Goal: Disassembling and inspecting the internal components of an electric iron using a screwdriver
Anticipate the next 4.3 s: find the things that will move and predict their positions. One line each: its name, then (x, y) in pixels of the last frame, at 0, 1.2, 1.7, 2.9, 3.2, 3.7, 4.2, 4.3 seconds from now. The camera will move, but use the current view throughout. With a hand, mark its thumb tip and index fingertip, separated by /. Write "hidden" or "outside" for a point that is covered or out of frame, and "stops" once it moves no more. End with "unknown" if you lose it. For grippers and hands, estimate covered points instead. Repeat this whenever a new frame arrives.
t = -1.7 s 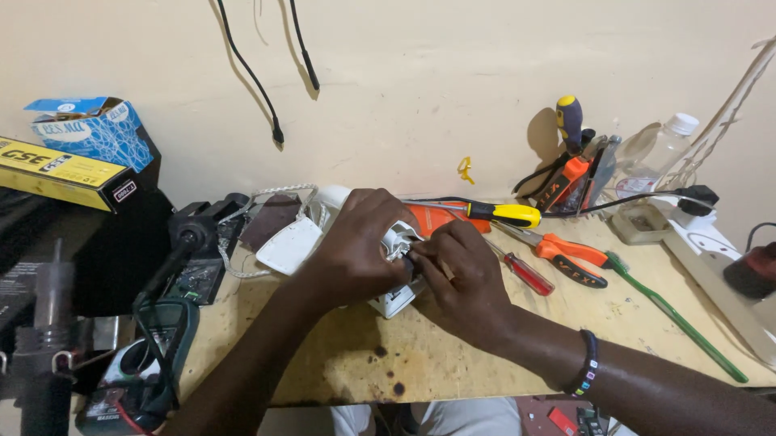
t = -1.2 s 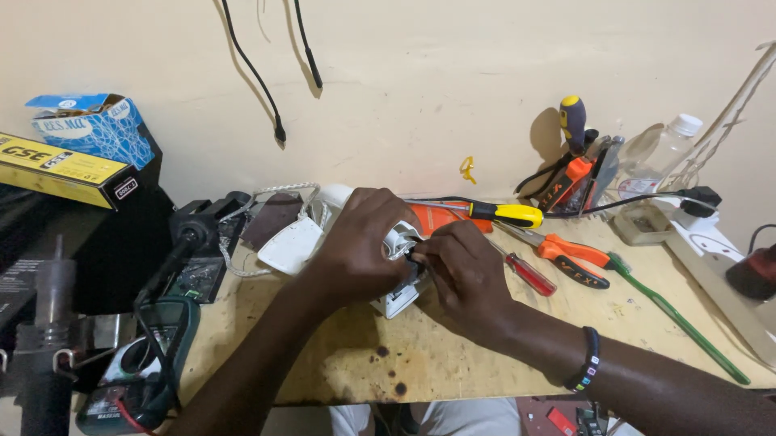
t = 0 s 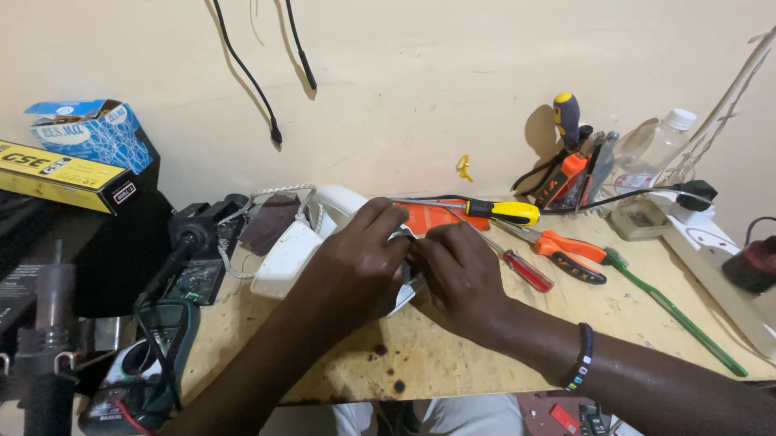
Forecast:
left hand: (396, 252)/(399, 248) (407, 244)/(401, 249) (405, 245)/(409, 246) (405, 242)/(406, 241) (402, 238)/(404, 235) stops
right hand: (411, 252)/(408, 248) (417, 247)/(424, 247) (419, 246)/(427, 242) (436, 247)/(434, 238) (500, 271)/(490, 266) (477, 290)/(481, 285) (476, 288)/(480, 280) (475, 277)/(471, 269)

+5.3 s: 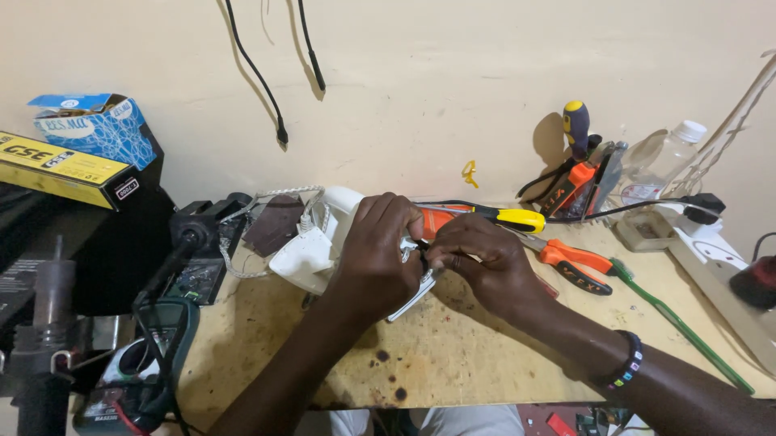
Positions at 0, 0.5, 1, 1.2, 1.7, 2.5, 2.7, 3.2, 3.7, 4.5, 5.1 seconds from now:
white electric iron: (364, 248) (361, 247) (358, 248) (356, 249) (357, 249) (359, 247) (358, 247) (361, 247) (373, 237) stops
red-handled screwdriver: (543, 285) (543, 285) (543, 285) (543, 285) (543, 285) (543, 285) (523, 270) (493, 250) (562, 211) (557, 221) (554, 220)
left hand: (417, 253)/(416, 239) (415, 246)/(415, 238) (413, 251)/(415, 238) (417, 249)/(413, 240) (416, 248)/(412, 239) (414, 246)/(416, 241) (413, 249)/(413, 241) (410, 247)/(413, 239) (419, 238)/(434, 216) stops
right hand: (433, 257)/(431, 251) (427, 257)/(426, 256) (428, 253)/(423, 252) (429, 254)/(422, 254) (424, 255)/(421, 252) (425, 253)/(433, 248) (429, 255)/(433, 247) (514, 270)/(507, 253) (607, 218)/(609, 204) (596, 229)/(603, 223) (587, 198)/(584, 205)

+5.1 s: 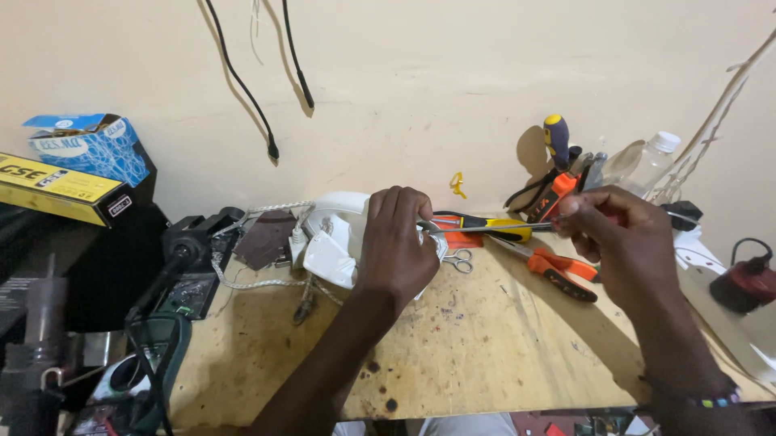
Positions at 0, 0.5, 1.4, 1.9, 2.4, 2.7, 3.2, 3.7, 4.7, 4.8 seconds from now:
red-handled screwdriver: (533, 226) (516, 237) (525, 236) (529, 242) (527, 239) (526, 232) stops
right hand: (567, 205)/(565, 212) (540, 227)/(535, 222) (567, 243)/(550, 234) (560, 245)/(545, 237) (562, 242)/(544, 233) (560, 233)/(543, 225) (561, 232)/(543, 223) (562, 234)/(543, 226) (566, 227)/(560, 206) (570, 218)/(560, 202)

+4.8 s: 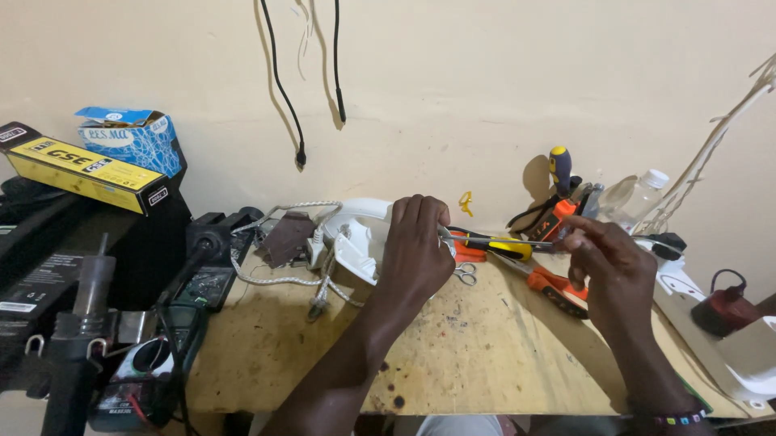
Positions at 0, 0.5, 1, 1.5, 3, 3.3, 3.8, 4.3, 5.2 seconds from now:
white electric iron: (384, 246) (384, 245) (386, 246) (384, 246) (383, 246) (381, 256) (376, 258) stops
red-handled screwdriver: (541, 243) (539, 248) (540, 246) (538, 249) (531, 261) (514, 255) (495, 267) (539, 283) (539, 283)
left hand: (423, 247)/(443, 227) (423, 250)/(444, 227) (426, 249)/(443, 226) (422, 248)/(444, 226) (426, 244)/(446, 228) (426, 260)/(431, 244) (419, 269)/(421, 254) (412, 282)/(425, 253) (427, 268)/(432, 243)
right hand: (574, 237)/(565, 222) (576, 238)/(571, 220) (570, 236)/(560, 231) (574, 224)/(558, 231) (552, 262)/(540, 277) (527, 269)/(520, 250) (509, 293)/(502, 292) (464, 258)/(456, 260) (456, 269)/(448, 264)

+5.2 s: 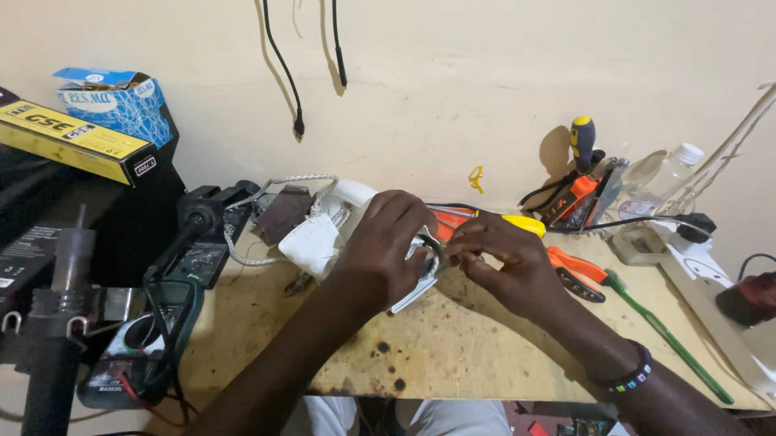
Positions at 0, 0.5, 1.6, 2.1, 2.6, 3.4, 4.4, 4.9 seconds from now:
white electric iron: (367, 242) (373, 244) (400, 247) stops
left hand: (427, 253)/(432, 227) (422, 260)/(435, 235) (442, 222)/(452, 228) (451, 216)/(453, 210) (453, 229)/(447, 219) (453, 228)/(444, 212) (463, 218)/(452, 214) (451, 182)/(447, 203)
right hand: (457, 255)/(449, 250) (442, 271)/(436, 266) (469, 260)/(443, 240) (470, 255)/(445, 237) (471, 257)/(445, 234) (455, 249)/(455, 224) (445, 238)/(447, 231) (445, 238)/(435, 235)

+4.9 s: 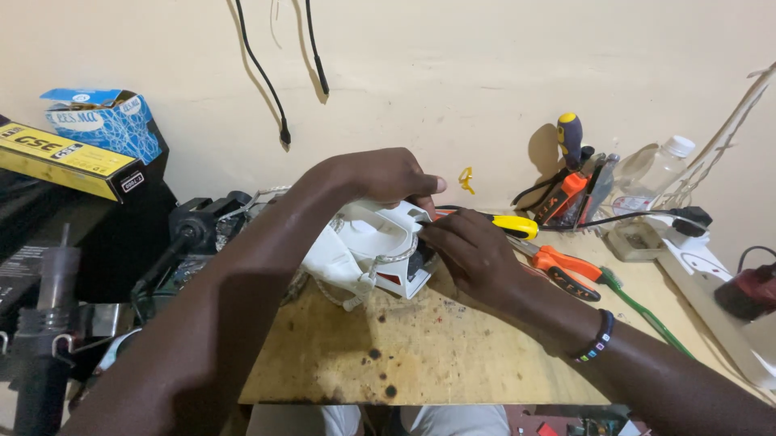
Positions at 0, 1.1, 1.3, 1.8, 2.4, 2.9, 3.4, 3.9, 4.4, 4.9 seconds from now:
red-handled screwdriver: (531, 271) (531, 271) (531, 271) (531, 271) (531, 271) hidden hidden hidden (497, 256) (553, 201)
left hand: (435, 184)/(433, 206) (432, 191)/(426, 210) (423, 185)/(428, 195) (412, 204)/(419, 204) (427, 231)/(425, 210) (439, 220)/(430, 217) (435, 215)/(424, 215) (432, 227)/(430, 216) (430, 225)/(432, 221) (420, 216)/(438, 217)
right hand: (430, 241)/(420, 238) (429, 241)/(428, 238) (427, 243)/(426, 237) (430, 240)/(424, 237) (428, 241)/(429, 234) (430, 237)/(442, 230) (431, 235)/(442, 232) (435, 236)/(443, 230) (510, 268)/(513, 256) (586, 193)/(585, 187)

